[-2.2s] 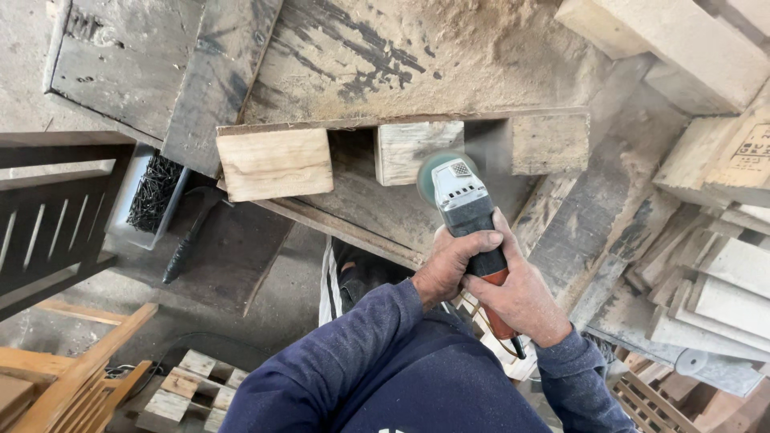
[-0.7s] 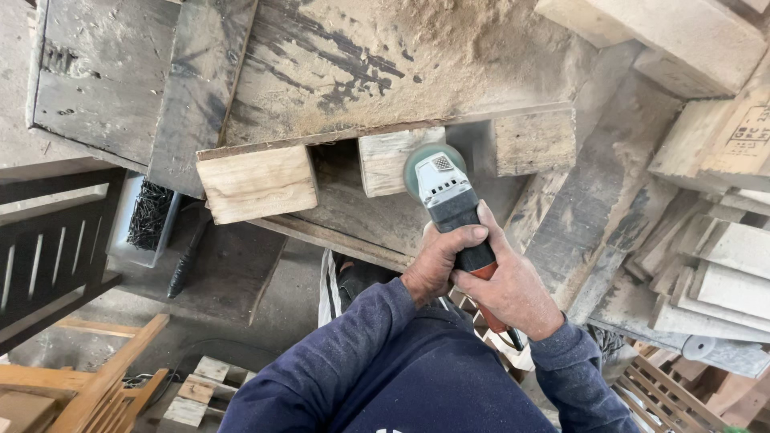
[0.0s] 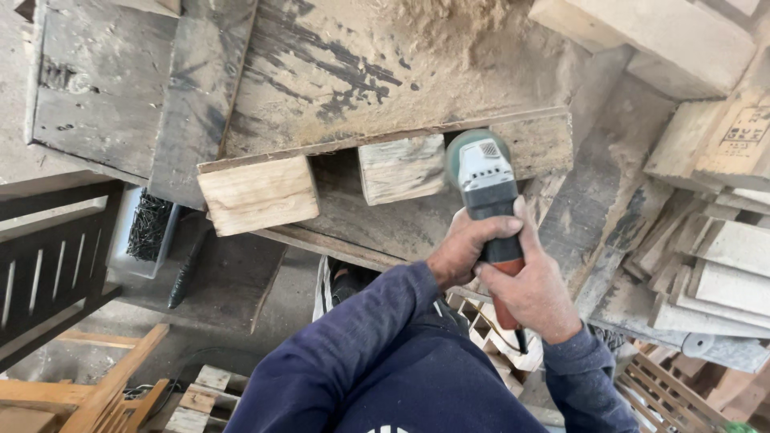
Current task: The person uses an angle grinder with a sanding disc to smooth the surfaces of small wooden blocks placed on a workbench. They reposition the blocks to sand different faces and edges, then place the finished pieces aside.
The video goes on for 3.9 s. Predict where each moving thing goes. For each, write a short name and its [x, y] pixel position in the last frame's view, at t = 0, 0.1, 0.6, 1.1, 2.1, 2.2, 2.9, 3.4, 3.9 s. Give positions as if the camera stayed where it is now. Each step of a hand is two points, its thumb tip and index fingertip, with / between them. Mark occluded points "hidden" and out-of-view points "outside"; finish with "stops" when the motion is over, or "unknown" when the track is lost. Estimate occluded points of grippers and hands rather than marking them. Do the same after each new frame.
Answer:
angle grinder with sanding disc: [491, 202] [465, 207] [422, 217] [483, 200] [468, 201] [469, 198] [460, 220] [475, 219] [475, 246]
left hand: [513, 223]/[516, 211] [488, 227]/[487, 211] [446, 229]/[449, 216] [509, 219]/[506, 205] [494, 218]/[492, 206] [496, 217]/[494, 210] [487, 236]/[485, 223] [500, 247]/[498, 237] [502, 259]/[499, 242]
right hand: [481, 267]/[528, 197] [458, 271]/[499, 197] [427, 281]/[450, 198] [480, 265]/[515, 192] [473, 267]/[500, 189] [474, 266]/[495, 197] [460, 286]/[480, 210] [475, 289]/[501, 218] [475, 303]/[502, 231]

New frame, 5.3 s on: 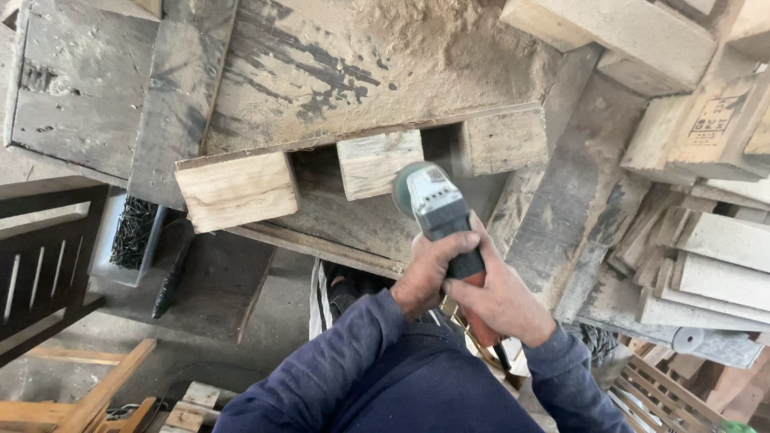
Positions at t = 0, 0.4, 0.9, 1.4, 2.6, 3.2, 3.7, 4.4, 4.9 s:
angle grinder with sanding disc: [445, 221] [433, 221] [453, 223] [412, 215] [378, 213] [394, 207] [386, 230] [419, 248] [470, 238]
left hand: [474, 248]/[471, 236] [460, 245]/[460, 233] [475, 235]/[476, 222] [437, 236]/[438, 227] [405, 229]/[407, 220] [419, 224]/[420, 210] [412, 244]/[415, 231] [441, 261]/[441, 249] [496, 255]/[491, 238]
right hand: [449, 290]/[471, 223] [441, 292]/[464, 214] [447, 283]/[476, 209] [408, 279]/[435, 206] [382, 279]/[403, 205] [398, 275]/[413, 199] [404, 296]/[417, 215] [430, 311]/[445, 232] [472, 300]/[500, 228]

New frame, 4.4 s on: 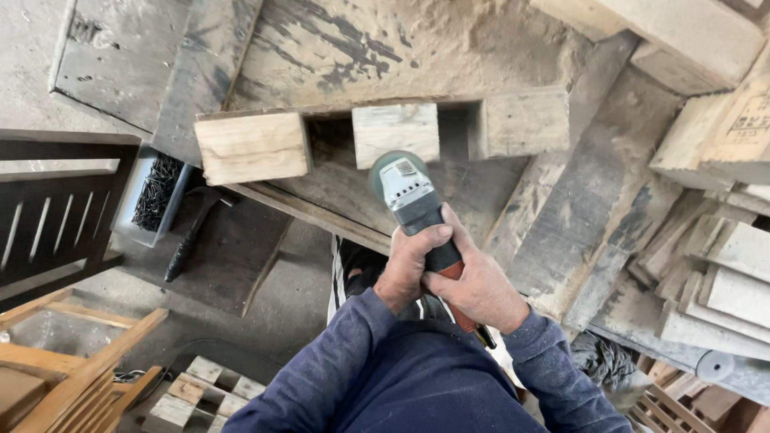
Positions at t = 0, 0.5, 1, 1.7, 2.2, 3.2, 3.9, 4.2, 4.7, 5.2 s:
angle grinder with sanding disc: [421, 216] [476, 212] [447, 181] [532, 143] [525, 149] [552, 143] [577, 138] [591, 147] [614, 117] [596, 147]
left hand: [443, 230]/[445, 221] [500, 229]/[498, 215] [470, 198]/[471, 193] [562, 151]/[559, 156] [560, 158]/[552, 158] [589, 147]/[579, 147] [609, 153]/[599, 153] [625, 155]/[612, 153] [657, 138]/[646, 146] [630, 156]/[619, 151]
right hand: [426, 280]/[450, 203] [471, 274]/[508, 206] [440, 246]/[480, 179] [525, 201]/[565, 158] [522, 212]/[545, 167] [553, 200]/[585, 134] [576, 193]/[609, 133] [585, 199]/[622, 136] [606, 185]/[640, 141] [588, 201]/[625, 145]

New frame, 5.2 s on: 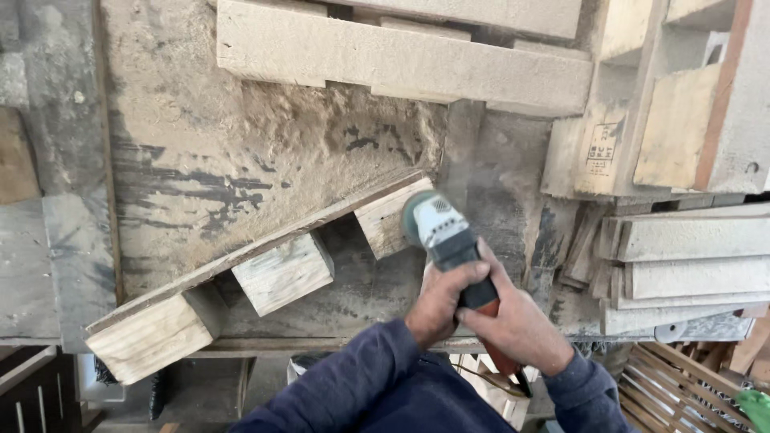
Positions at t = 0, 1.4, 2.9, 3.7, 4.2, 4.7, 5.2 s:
angle grinder with sanding disc: [455, 250] [464, 240] [406, 274] [454, 273] [419, 309] [477, 285] [432, 283]
left hand: [480, 264]/[477, 247] [490, 256]/[492, 244] [430, 284]/[433, 265] [479, 292]/[481, 276] [445, 325]/[446, 303] [498, 303]/[499, 283] [455, 301]/[459, 281]
right hand: [459, 311]/[485, 231] [466, 301]/[496, 225] [422, 335]/[431, 251] [458, 335]/[485, 257] [430, 370]/[444, 290] [475, 341]/[504, 269] [436, 346]/[465, 267]

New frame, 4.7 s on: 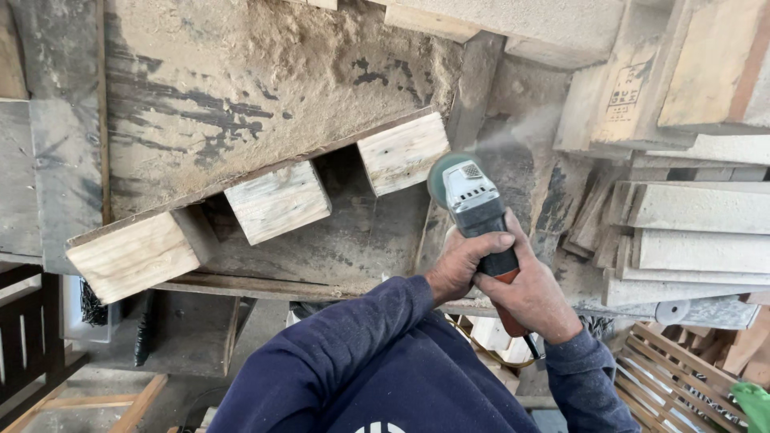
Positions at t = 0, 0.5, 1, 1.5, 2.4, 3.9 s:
angle grinder with sanding disc: [482, 220] [436, 212] [429, 223] [482, 203] [418, 216] [473, 219]
left hand: [504, 237]/[506, 222] [459, 228]/[464, 213] [455, 238]/[457, 225] [503, 218]/[506, 207] [444, 232]/[448, 220] [499, 233]/[496, 220]
right hand: [476, 277]/[513, 205] [435, 276]/[472, 198] [431, 286]/[460, 204] [478, 261]/[515, 191] [426, 282]/[450, 202] [472, 276]/[500, 206]

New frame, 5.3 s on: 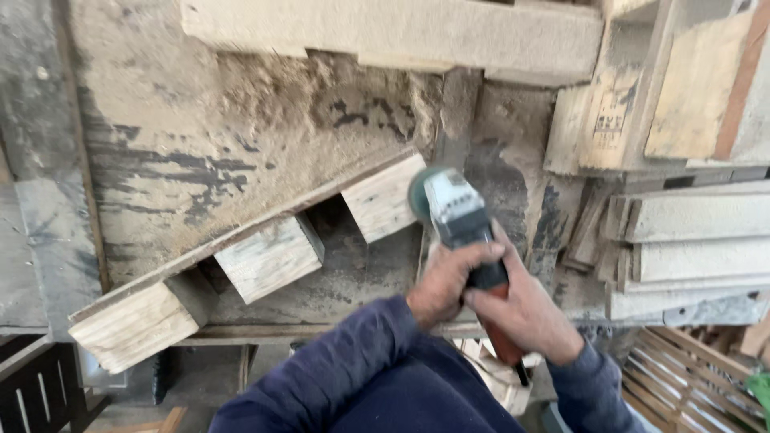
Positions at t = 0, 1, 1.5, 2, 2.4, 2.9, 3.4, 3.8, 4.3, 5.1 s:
angle grinder with sanding disc: [467, 230] [416, 295] [469, 259] [428, 270] [431, 269] [441, 234] [457, 240] [443, 292] [435, 291] [412, 271]
left hand: [495, 247]/[494, 236] [444, 309]/[443, 291] [495, 286]/[497, 270] [456, 274]/[455, 255] [458, 282]/[459, 262] [469, 260]/[473, 253] [482, 263]/[480, 247] [465, 315]/[460, 291] [461, 310]/[460, 290] [438, 290]/[441, 271]
right hand: [471, 293]/[499, 217] [427, 357]/[444, 275] [471, 325]/[504, 251] [436, 330]/[455, 243] [435, 331]/[459, 241] [448, 305]/[469, 240] [459, 306]/[479, 244] [442, 360]/[473, 281] [439, 356]/[462, 276] [426, 342]/[445, 259]

